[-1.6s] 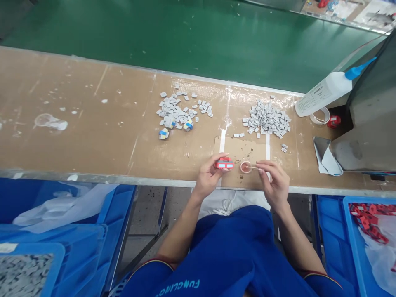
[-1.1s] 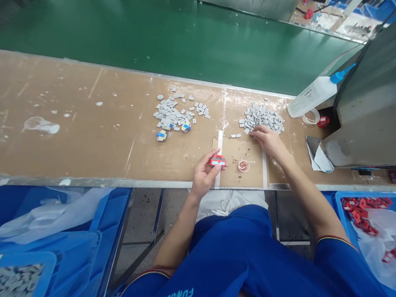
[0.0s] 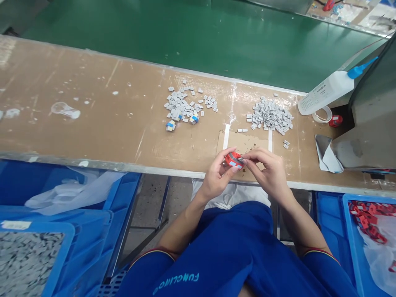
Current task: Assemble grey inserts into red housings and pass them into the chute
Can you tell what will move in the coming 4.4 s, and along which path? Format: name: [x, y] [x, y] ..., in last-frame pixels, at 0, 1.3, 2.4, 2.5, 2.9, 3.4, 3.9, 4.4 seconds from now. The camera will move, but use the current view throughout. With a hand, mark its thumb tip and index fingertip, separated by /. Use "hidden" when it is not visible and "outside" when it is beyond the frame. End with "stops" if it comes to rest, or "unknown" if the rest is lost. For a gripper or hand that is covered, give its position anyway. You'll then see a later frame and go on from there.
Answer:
left hand: [238, 168]/[236, 149] [240, 172]/[237, 146] [236, 173]/[242, 159] [235, 174]/[241, 160] [229, 173]/[234, 157] [229, 173]/[233, 158] [230, 172]/[233, 158] [229, 165]/[231, 151]
right hand: [244, 159]/[240, 161] [246, 165]/[241, 163] [242, 170]/[239, 173] [241, 169]/[238, 173] [236, 171]/[234, 172] [235, 170]/[233, 176] [234, 170]/[236, 176] [234, 167]/[233, 172]

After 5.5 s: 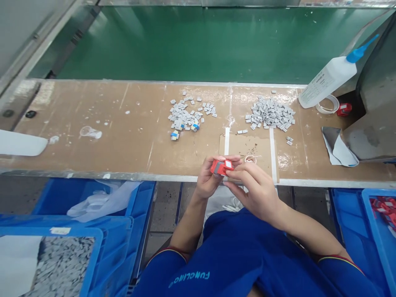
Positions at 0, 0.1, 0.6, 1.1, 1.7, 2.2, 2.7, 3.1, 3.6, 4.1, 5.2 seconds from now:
red housing with grey stripe: [222, 167] [221, 167] [224, 162] [220, 163] [240, 166] [243, 163] [243, 161] [242, 163] [241, 170] [245, 174] [248, 173]
left hand: [221, 175]/[224, 162] [220, 173]/[224, 161] [222, 172]/[226, 155] [220, 173]/[220, 155] [235, 174]/[234, 158] [235, 171]/[239, 166] [235, 170]/[239, 169] [235, 171]/[240, 170] [233, 177]/[238, 176] [236, 181]/[243, 179] [238, 181]/[244, 181]
right hand: [226, 183]/[225, 179] [228, 180]/[224, 177] [232, 169]/[231, 176] [226, 175]/[225, 165] [239, 173]/[238, 153] [240, 172]/[238, 152] [240, 170]/[237, 152] [240, 171]/[236, 155] [240, 178]/[235, 162] [242, 182]/[238, 165] [244, 183]/[240, 164]

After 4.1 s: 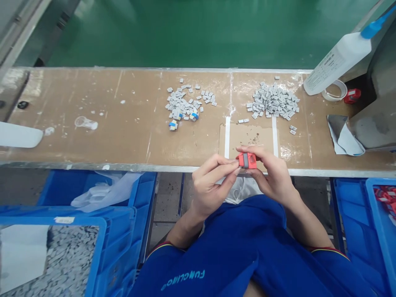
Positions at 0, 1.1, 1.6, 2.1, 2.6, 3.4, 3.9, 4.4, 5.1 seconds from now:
red housing with grey stripe: [247, 161] [250, 160] [251, 165] [250, 167] [251, 172] [259, 172] [254, 173] [252, 167] [251, 166]
left hand: [237, 169]/[245, 167] [240, 169]/[246, 168] [241, 171]/[246, 173] [238, 173]/[245, 176] [238, 179]/[248, 179] [247, 179]/[255, 180] [243, 178]/[250, 179] [242, 177]/[249, 174] [241, 172]/[248, 166]
right hand: [244, 169]/[239, 152] [246, 171]/[242, 151] [249, 174]/[244, 156] [247, 176]/[242, 159] [246, 182]/[243, 163] [256, 183]/[250, 165] [251, 182]/[245, 166] [248, 180]/[245, 161] [250, 172]/[247, 159]

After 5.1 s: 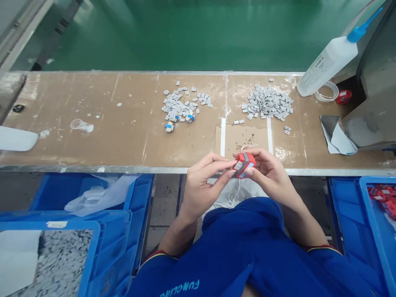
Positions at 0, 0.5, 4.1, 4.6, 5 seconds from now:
left hand: [234, 172]/[240, 165] [248, 181]/[246, 159] unknown

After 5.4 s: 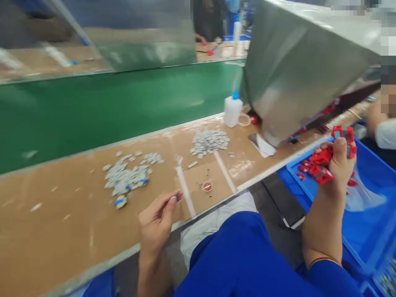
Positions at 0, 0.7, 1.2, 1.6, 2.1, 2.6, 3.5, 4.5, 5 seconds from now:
bunch of red housings: [334, 153] [173, 159] stops
red housing with grey stripe: hidden hidden [170, 183] [191, 196] [194, 199] [197, 201] [195, 201] [175, 205] [174, 210]
left hand: [174, 198]/[179, 194] [153, 180]/[151, 173] [177, 186]/[174, 176] [196, 197]/[193, 190] [198, 200]/[195, 192] [198, 204]/[195, 194] [197, 203]/[195, 195] [178, 211]/[172, 196] [176, 216]/[172, 199]
right hand: [332, 136]/[330, 134] [164, 165]/[159, 158] [175, 180]/[184, 182] [209, 183]/[206, 182] [208, 182]/[208, 185] [212, 183]/[215, 182] [209, 189]/[210, 189] [210, 153]/[208, 154] [221, 155]/[217, 158]

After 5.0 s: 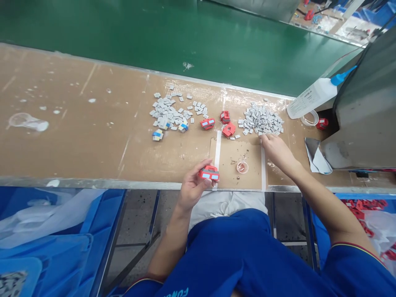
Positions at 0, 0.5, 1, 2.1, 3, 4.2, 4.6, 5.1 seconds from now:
red housing with grey stripe: [210, 173] [226, 170] [235, 173] [226, 176] [239, 199] [230, 189] [226, 182] [224, 182]
small grey insert: [260, 136] [252, 161] [242, 169] hidden hidden hidden hidden hidden
left hand: [210, 181]/[211, 161] [228, 180]/[227, 160] [239, 181]/[238, 162] [232, 184]/[230, 166] [240, 209]/[242, 186] [229, 199]/[236, 180] [226, 194]/[231, 174] [223, 193]/[228, 174]
right hand: [268, 144]/[261, 145] [253, 160]/[253, 158] [245, 171]/[240, 175] [239, 181]/[232, 177] [249, 202]/[244, 205] [238, 194]/[234, 197] [233, 189]/[229, 190] [230, 187]/[230, 193]

